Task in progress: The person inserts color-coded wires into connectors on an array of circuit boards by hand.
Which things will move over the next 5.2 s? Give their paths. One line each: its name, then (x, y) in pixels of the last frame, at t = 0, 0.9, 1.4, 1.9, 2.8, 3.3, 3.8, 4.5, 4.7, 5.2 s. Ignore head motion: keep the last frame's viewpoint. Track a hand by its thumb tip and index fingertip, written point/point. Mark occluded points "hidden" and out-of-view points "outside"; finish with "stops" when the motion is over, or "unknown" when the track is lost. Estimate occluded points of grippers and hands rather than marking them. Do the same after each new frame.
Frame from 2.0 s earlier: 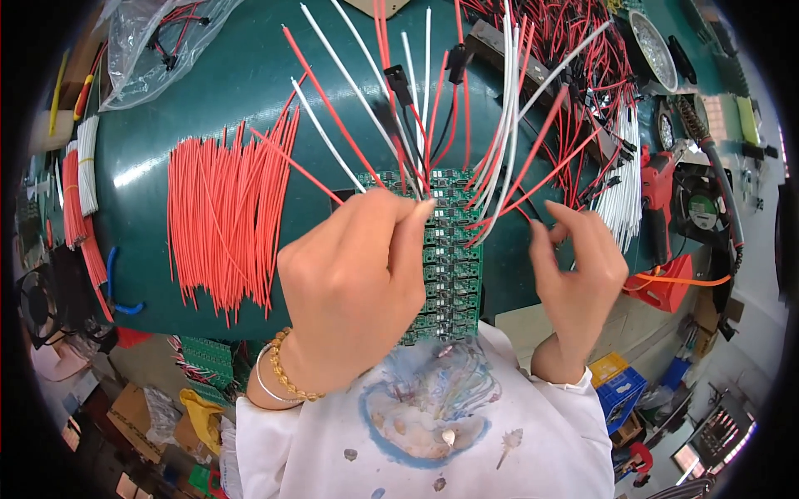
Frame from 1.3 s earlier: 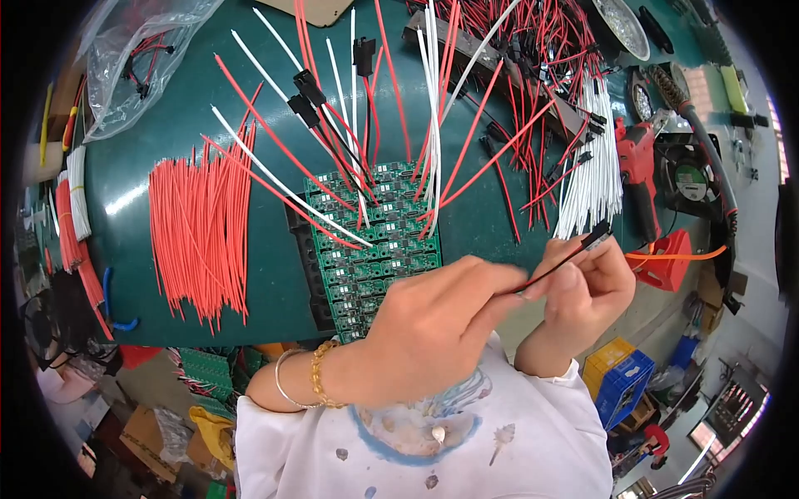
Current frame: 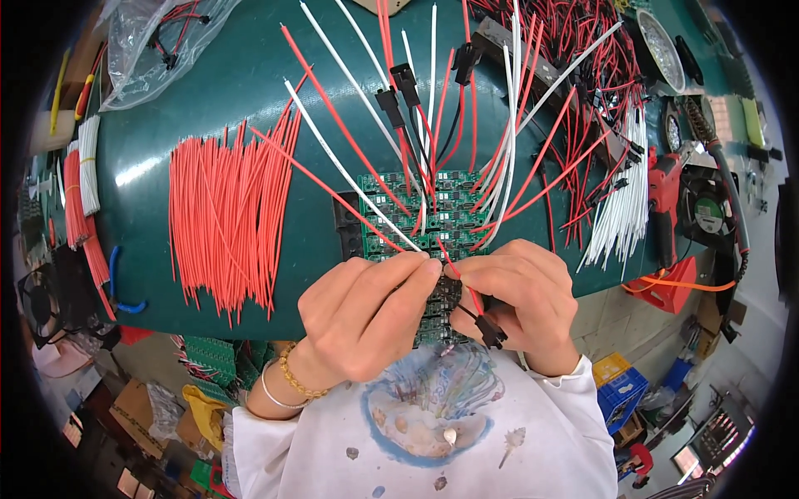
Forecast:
red-black lead with black plug: (474, 303) (381, 185) (381, 185) (381, 185) (381, 185) (381, 185) (381, 185) (381, 185) hidden hidden
red-black lead with black plug: hidden (561, 279) (476, 320) (504, 342) (475, 342) (471, 317) (400, 207) (395, 211) (404, 207) (404, 207)
red-black lead with black plug: hidden hidden hidden hidden hidden hidden hidden (584, 198) (640, 233) (429, 352)
left hand: (409, 276)/(425, 261) (504, 314)/(519, 299) (460, 345)/(479, 342) (459, 339)/(474, 318) (410, 317)/(432, 296) (411, 299)/(428, 283) (414, 260)/(403, 269) (401, 243)/(386, 196) (342, 266)/(342, 222) (396, 328)/(404, 315)
right hand: (461, 275)/(470, 270) (549, 284)/(562, 278) (490, 335)/(488, 307) (480, 342)/(491, 324) (473, 325)/(477, 302) (472, 303)/(472, 285) (536, 235)/(541, 230) (592, 184)/(590, 195) (638, 232)/(634, 234) (432, 327)/(430, 311)

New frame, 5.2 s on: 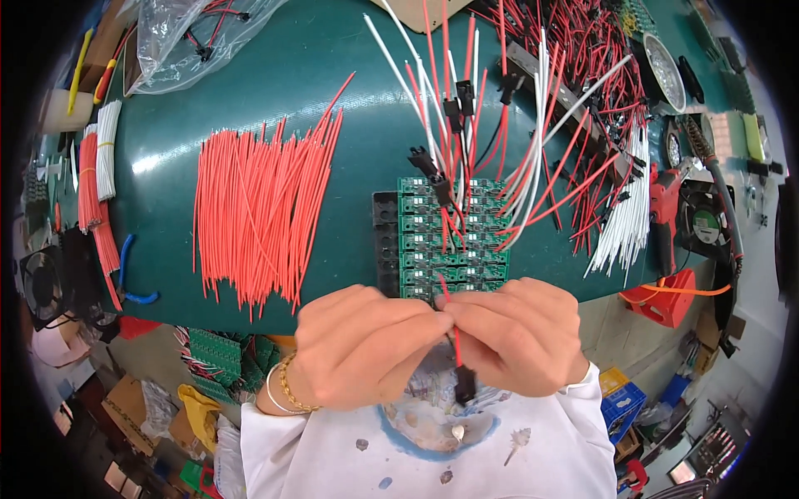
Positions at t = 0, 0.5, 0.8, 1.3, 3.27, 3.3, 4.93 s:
red-black lead with black plug: (456, 343) (413, 262) (412, 252) (395, 188) (336, 193) (337, 193) (331, 200)
left hand: (423, 322)/(437, 306) (384, 251)/(393, 227) (389, 248)/(394, 224) (387, 200)/(384, 183) (378, 188)/(375, 184) (377, 188)/(375, 183) (367, 184)/(363, 184)
right hand: (457, 322)/(459, 304) (436, 245)/(431, 215) (433, 238)/(431, 212) (451, 222)/(448, 205) (459, 342)/(455, 317) (459, 342)/(456, 317) unknown

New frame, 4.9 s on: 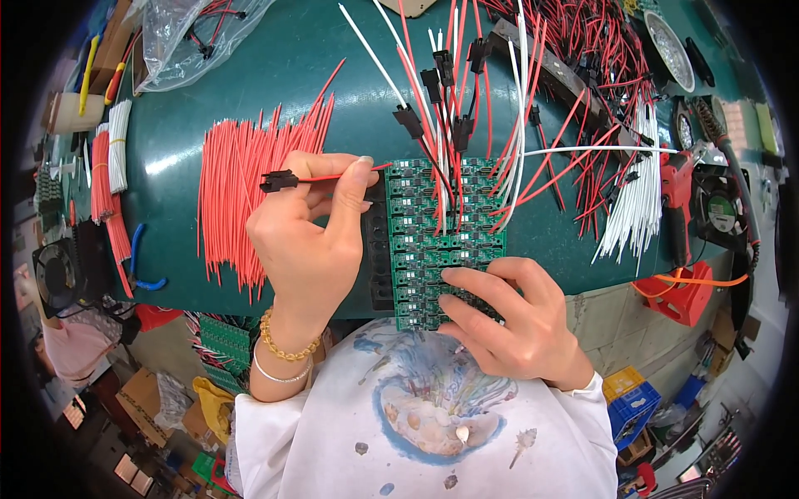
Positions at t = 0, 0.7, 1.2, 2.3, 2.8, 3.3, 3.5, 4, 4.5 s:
red-black lead with black plug: (322, 178) (380, 130) (410, 130) (394, 105) stops
red-black lead with black plug: (547, 156) (547, 156) (548, 175) (396, 253) (397, 244) (394, 219) (399, 215) (401, 214) (391, 155)
left hand: (358, 163)/(356, 164) (396, 158)/(380, 150) (389, 150)/(385, 148) (367, 256)/(377, 234) (371, 250)/(378, 227) (369, 222)/(368, 206) (367, 221)/(365, 204) (362, 222)/(359, 208) (376, 184)/(371, 180)

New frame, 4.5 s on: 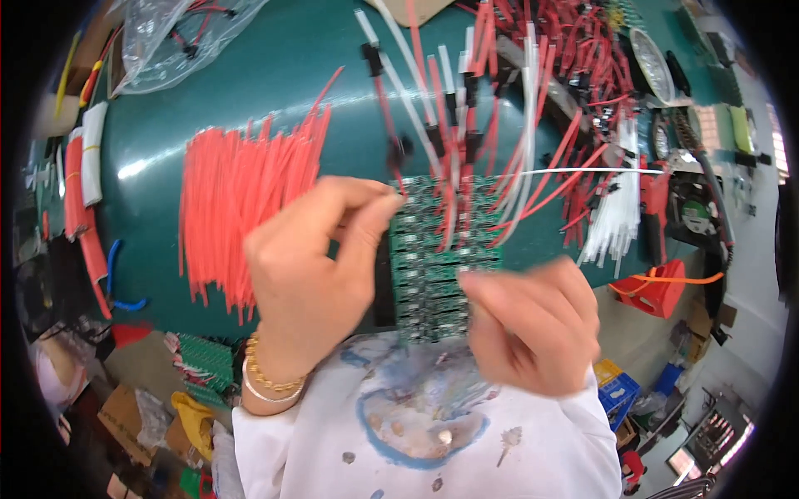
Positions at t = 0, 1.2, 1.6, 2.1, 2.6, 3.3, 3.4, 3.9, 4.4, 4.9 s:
red-black lead with black plug: (397, 172) (413, 134) stops
red-black lead with black plug: hidden (547, 338) (441, 295) (442, 288) (437, 279) (383, 162) stops
red-black lead with black plug: hidden hidden hidden hidden hidden (549, 193) (572, 208) (560, 297) (436, 342) (436, 304)
left hand: (381, 201)/(376, 198) (485, 339)/(500, 318) (382, 273)/(395, 248) (387, 266)/(399, 244) (388, 262)/(397, 247) (379, 225)/(360, 229) (372, 242)/(354, 249) (507, 331)/(516, 318) (398, 313)/(411, 291) (392, 294)/(396, 273)
right hand: (484, 286)/(480, 272) (514, 326)/(533, 310) (447, 273)/(448, 259) (435, 269)/(445, 254) (444, 257)/(448, 245) (544, 208)/(556, 218) (564, 220)/(570, 236) (519, 315)/(536, 308) (432, 327)/(432, 300) (436, 295)/(440, 278)

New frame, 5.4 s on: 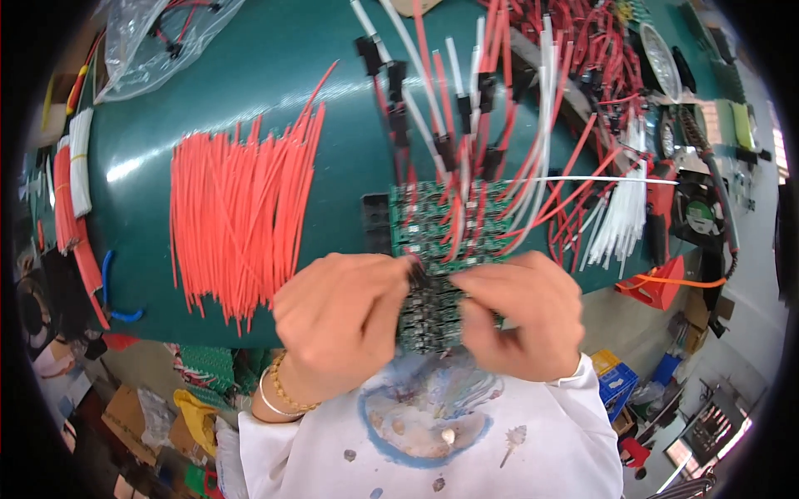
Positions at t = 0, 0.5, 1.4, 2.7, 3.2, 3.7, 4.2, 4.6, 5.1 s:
red-black lead with black plug: (422, 272) (387, 190) (387, 190) (387, 190) (387, 190) (387, 190) (387, 190) hidden hidden
red-black lead with black plug: hidden (580, 205) (538, 341) (447, 329) (446, 319) (412, 208) (403, 162) stops
small bunch of red wires: hidden hidden hidden hidden hidden hidden (189, 206) (190, 210) (153, 197)
small bunch of white wires: hidden hidden hidden hidden hidden hidden (632, 181) (640, 175) (656, 193)
left hand: (404, 278)/(406, 267) (377, 265)/(364, 266) (468, 335)/(480, 326) (385, 318)/(404, 298) (386, 316)/(401, 297) (404, 273)/(391, 270) (210, 238)/(195, 244) (202, 231)/(193, 230) (166, 228)/(173, 231)
right hand: (474, 286)/(471, 286) (574, 218)/(579, 225) (485, 335)/(505, 322) (448, 308)/(451, 297) (449, 305)/(450, 294) (582, 267)/(589, 253) (625, 197)/(633, 208) (633, 208)/(641, 203) (658, 224)/(652, 232)

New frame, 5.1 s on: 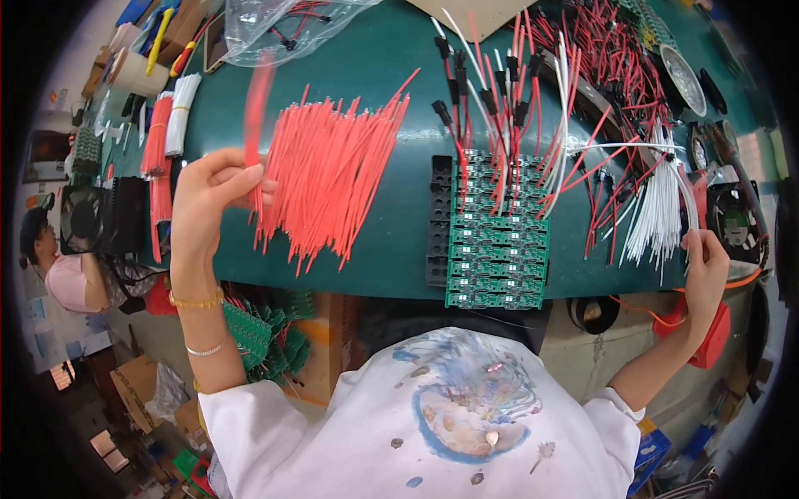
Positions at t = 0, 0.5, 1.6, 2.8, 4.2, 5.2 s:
small bunch of red wires: (253, 143) (284, 234) (492, 217) (463, 171) (574, 229) (577, 202)
small bunch of white wires: (688, 200) (696, 272) (596, 252) (637, 262) (634, 219) (623, 212)
left hand: (259, 167)/(262, 174) (342, 222)/(344, 204) (471, 223)/(470, 212) (500, 242)/(495, 216) (518, 235)/(524, 220) (525, 233)/(524, 224)
right hand: (692, 230)/(689, 241) (669, 259)/(671, 252) (515, 230)/(524, 226) (566, 241)/(576, 236) (548, 232)/(570, 216) (546, 225)/(568, 213)

